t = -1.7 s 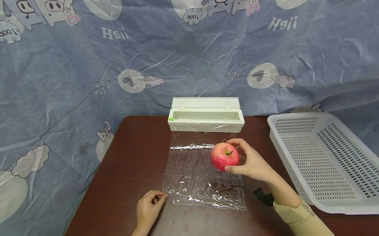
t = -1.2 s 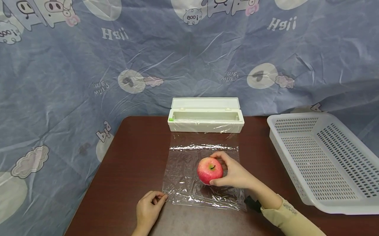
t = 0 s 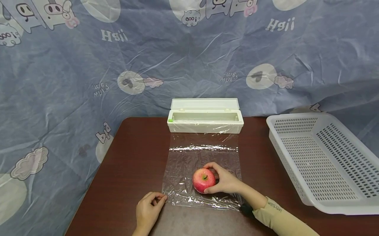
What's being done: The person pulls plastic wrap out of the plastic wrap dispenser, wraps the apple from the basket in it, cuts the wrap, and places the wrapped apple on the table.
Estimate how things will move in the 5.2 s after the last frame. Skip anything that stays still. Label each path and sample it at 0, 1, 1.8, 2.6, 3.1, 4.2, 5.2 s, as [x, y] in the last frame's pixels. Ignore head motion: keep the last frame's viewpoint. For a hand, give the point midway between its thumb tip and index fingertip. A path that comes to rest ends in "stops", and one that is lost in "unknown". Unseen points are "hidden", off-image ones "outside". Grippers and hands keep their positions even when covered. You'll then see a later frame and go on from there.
left hand: [169, 198] [169, 197] [171, 202] [170, 198] [170, 191] [183, 188] [195, 190]
right hand: [208, 180] [218, 186] [242, 208] [245, 202] [244, 194] [230, 188] [219, 188]

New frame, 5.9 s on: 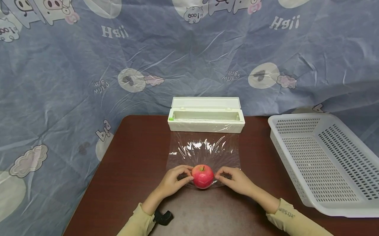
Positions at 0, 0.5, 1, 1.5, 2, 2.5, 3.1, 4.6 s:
red apple: [203, 176] [204, 175] [204, 170] [204, 168] [204, 168] [204, 167] [203, 161] [204, 152]
clear plastic wrap sheet: [204, 159] [205, 158] [205, 155] [206, 154] [205, 154] [205, 154] [205, 150] [206, 146]
left hand: [196, 179] [199, 170] [199, 164] [200, 162] [202, 169] [201, 167] [202, 156] [202, 150]
right hand: [220, 179] [220, 174] [217, 166] [218, 164] [218, 165] [215, 167] [215, 158] [213, 151]

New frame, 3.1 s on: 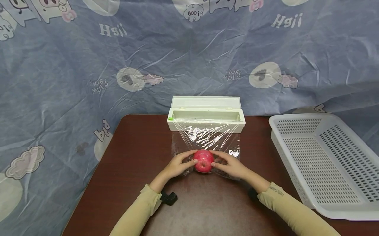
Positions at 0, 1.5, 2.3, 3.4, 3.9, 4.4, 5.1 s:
red apple: [203, 161] [204, 152] [204, 142] [204, 138] [204, 133] stops
clear plastic wrap sheet: [205, 151] [206, 146] [206, 141] [206, 138] [206, 134] stops
left hand: [201, 156] [202, 150] [202, 137] [203, 138] [203, 133] stops
right hand: [215, 158] [213, 151] [215, 140] [213, 138] [214, 134] stops

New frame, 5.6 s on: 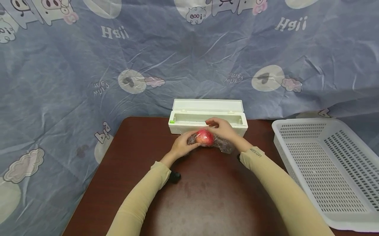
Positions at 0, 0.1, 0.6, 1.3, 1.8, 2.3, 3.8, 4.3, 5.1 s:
green slide cutter: [172, 122] [172, 122] [172, 122] [172, 122] [172, 122] [172, 122] [185, 121] [195, 122] [217, 124]
left hand: [204, 137] [203, 137] [198, 135] [178, 123] stops
right hand: [210, 125] [206, 123] [194, 117] [182, 117] [176, 121] [177, 121] [188, 121] [198, 122] [221, 123]

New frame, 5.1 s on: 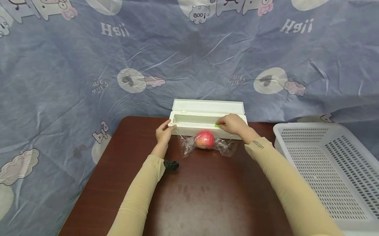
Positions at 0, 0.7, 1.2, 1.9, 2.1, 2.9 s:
green slide cutter: [217, 126] [238, 127] [241, 127] [245, 128] stops
left hand: [177, 122] [178, 122] [177, 122] [177, 122] [176, 122] [203, 137]
right hand: [222, 125] [243, 127] [247, 128] [250, 128] [243, 124] [217, 138]

